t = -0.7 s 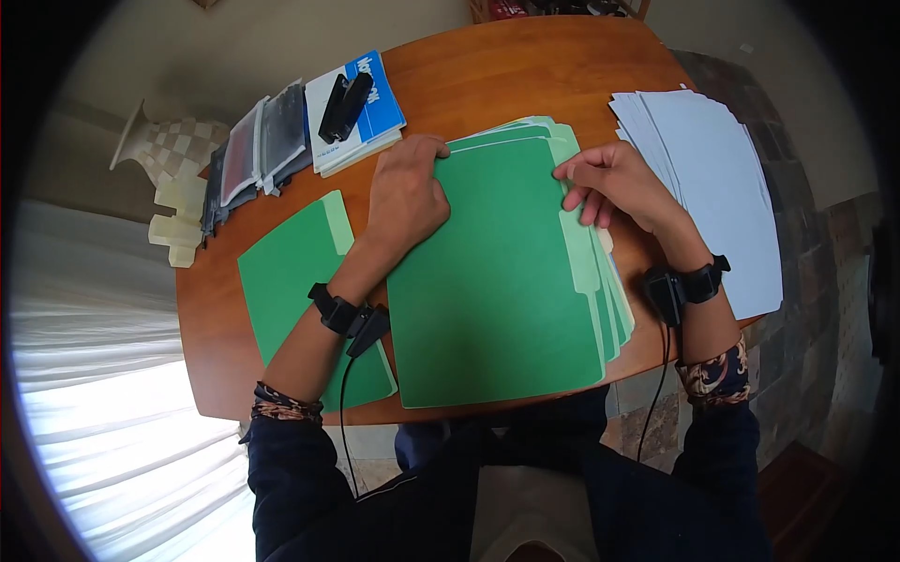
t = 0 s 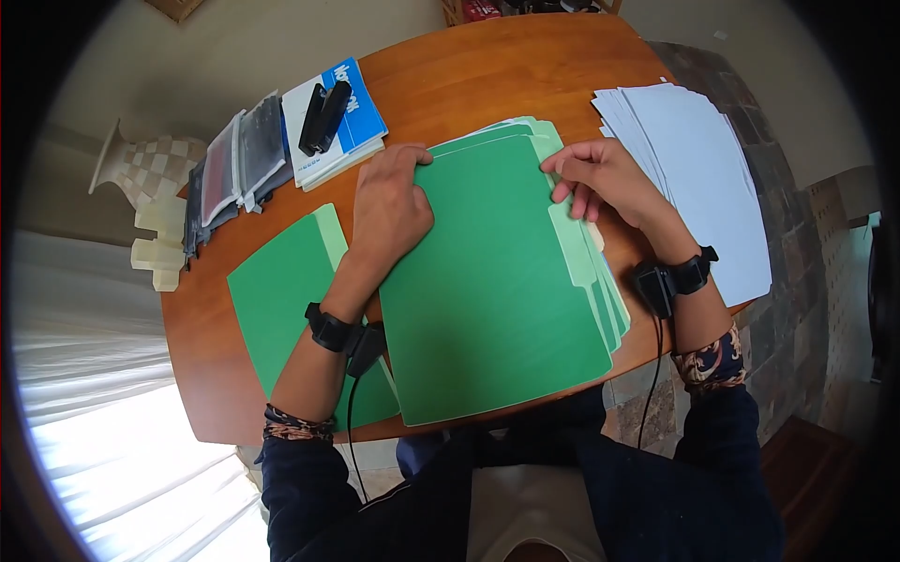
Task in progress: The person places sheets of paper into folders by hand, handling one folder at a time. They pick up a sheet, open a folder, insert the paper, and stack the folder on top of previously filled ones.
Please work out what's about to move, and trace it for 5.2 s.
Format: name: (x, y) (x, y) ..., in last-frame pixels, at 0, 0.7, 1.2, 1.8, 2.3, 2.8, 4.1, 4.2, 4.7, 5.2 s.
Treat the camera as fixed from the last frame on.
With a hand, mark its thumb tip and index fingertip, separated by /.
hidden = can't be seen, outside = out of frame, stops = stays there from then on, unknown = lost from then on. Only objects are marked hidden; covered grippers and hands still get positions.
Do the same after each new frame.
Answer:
green file folder: (489, 285) (487, 280) (464, 278) (383, 302) (379, 303) (358, 312) (462, 279) (457, 277) (471, 275) (431, 303)
white paper sheet: hidden hidden (525, 213) (525, 213) (475, 282) (480, 279) (706, 181) (707, 186) (729, 200) (729, 200)
left hand: (405, 187)/(421, 158) (401, 184)/(414, 155) (366, 174)/(376, 160) (328, 186)/(342, 174) (324, 186)/(341, 174) (346, 162)/(351, 169) (370, 170)/(380, 156) (370, 171)/(379, 157) (369, 171)/(381, 161) (349, 150)/(355, 165)
right hand: (563, 168)/(550, 173) (563, 167)/(551, 170) (562, 170)/(549, 171) (555, 187)/(547, 176) (552, 191)/(541, 189) (531, 234)/(534, 232) (747, 148)/(742, 149) (746, 146)/(741, 148) (602, 165)/(591, 160) (556, 159)/(542, 154)

